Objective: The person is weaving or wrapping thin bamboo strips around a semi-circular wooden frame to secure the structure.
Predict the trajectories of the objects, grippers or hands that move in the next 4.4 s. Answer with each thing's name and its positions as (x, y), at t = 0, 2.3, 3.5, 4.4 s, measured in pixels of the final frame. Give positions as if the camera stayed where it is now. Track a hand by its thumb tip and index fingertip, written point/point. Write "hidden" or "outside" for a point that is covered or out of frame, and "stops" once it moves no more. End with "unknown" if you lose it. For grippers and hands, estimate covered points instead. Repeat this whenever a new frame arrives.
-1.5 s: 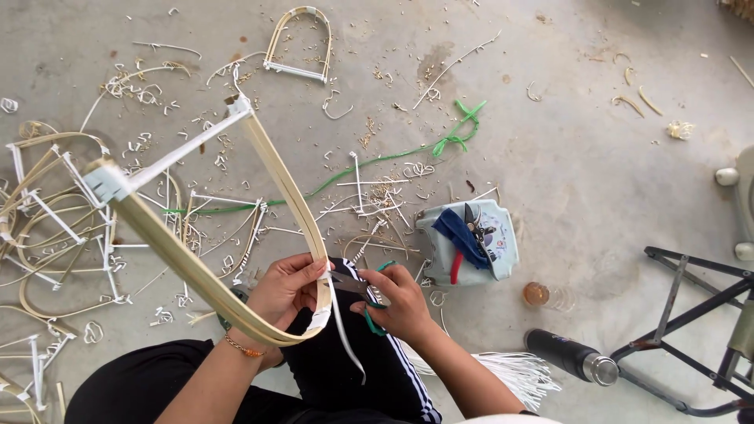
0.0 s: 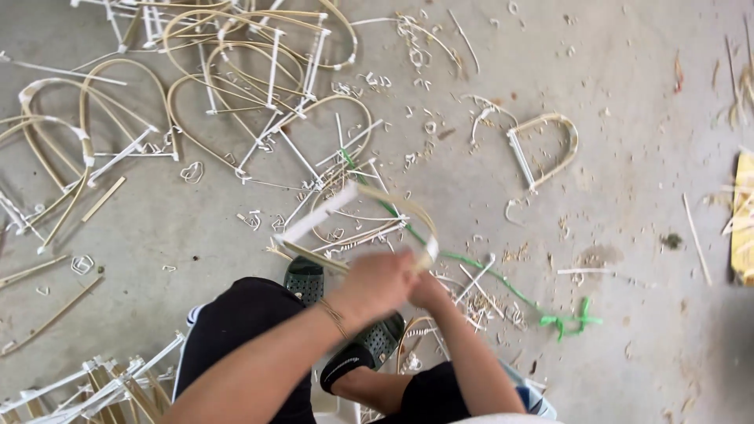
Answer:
semi-circular bamboo frame bundle: (359, 230) (324, 211) (415, 228) (458, 269)
left hand: (411, 275)/(403, 265) (280, 186)/(285, 195) (399, 282)/(393, 277) (449, 308)/(442, 308)
right hand: (402, 283)/(400, 277) (419, 372)/(418, 378) (490, 350)/(498, 344) (425, 365)/(435, 354)

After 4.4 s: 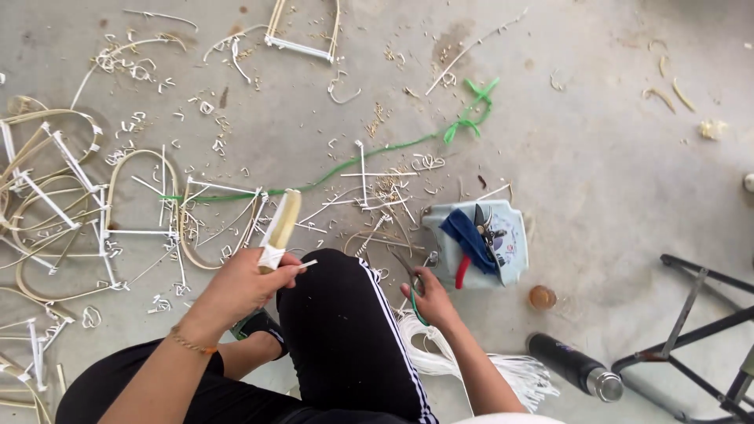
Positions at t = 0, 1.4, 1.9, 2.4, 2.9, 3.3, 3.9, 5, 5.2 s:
semi-circular bamboo frame bundle: (279, 230) (164, 293) outside (248, 327) (266, 350) (262, 344) (247, 363) (297, 347) (292, 361)
thin white binding strip: (306, 265) (291, 216) (279, 229) (268, 240) (257, 252) (244, 264) (285, 328) (237, 327) (250, 341)
left hand: (299, 268)/(302, 270) (189, 293)/(188, 281) (52, 323)/(60, 313) (224, 329)/(244, 334) (238, 349)/(240, 375) (232, 353)/(236, 329) (243, 375)/(243, 347) (240, 379)/(247, 356) (256, 372)/(265, 379)
right hand: (402, 293)/(411, 274) (358, 187)/(357, 191) unknown

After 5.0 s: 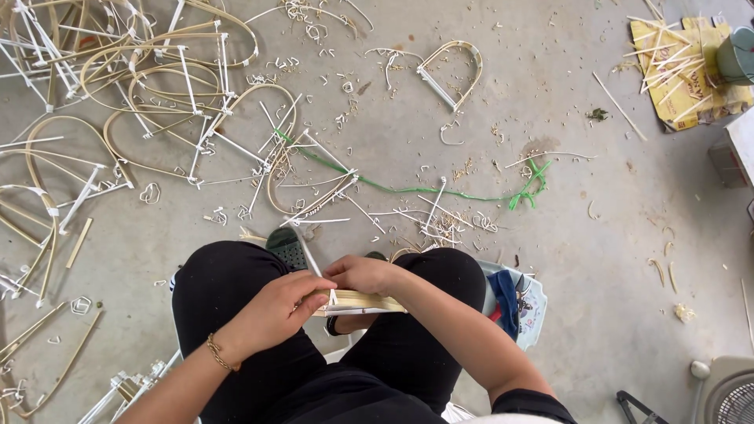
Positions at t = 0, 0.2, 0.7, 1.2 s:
semi-circular bamboo frame bundle: (357, 303) (357, 310) (325, 304) (344, 310)
thin white binding strip: (312, 261) (318, 278) (312, 265) (360, 279)
left hand: (326, 301)/(333, 286) (323, 305)/(321, 316) (326, 291)/(324, 307) (333, 297)/(331, 300)
right hand: (327, 285)/(326, 291) (333, 288)/(344, 302) (337, 323)/(325, 318) (348, 282)/(351, 289)

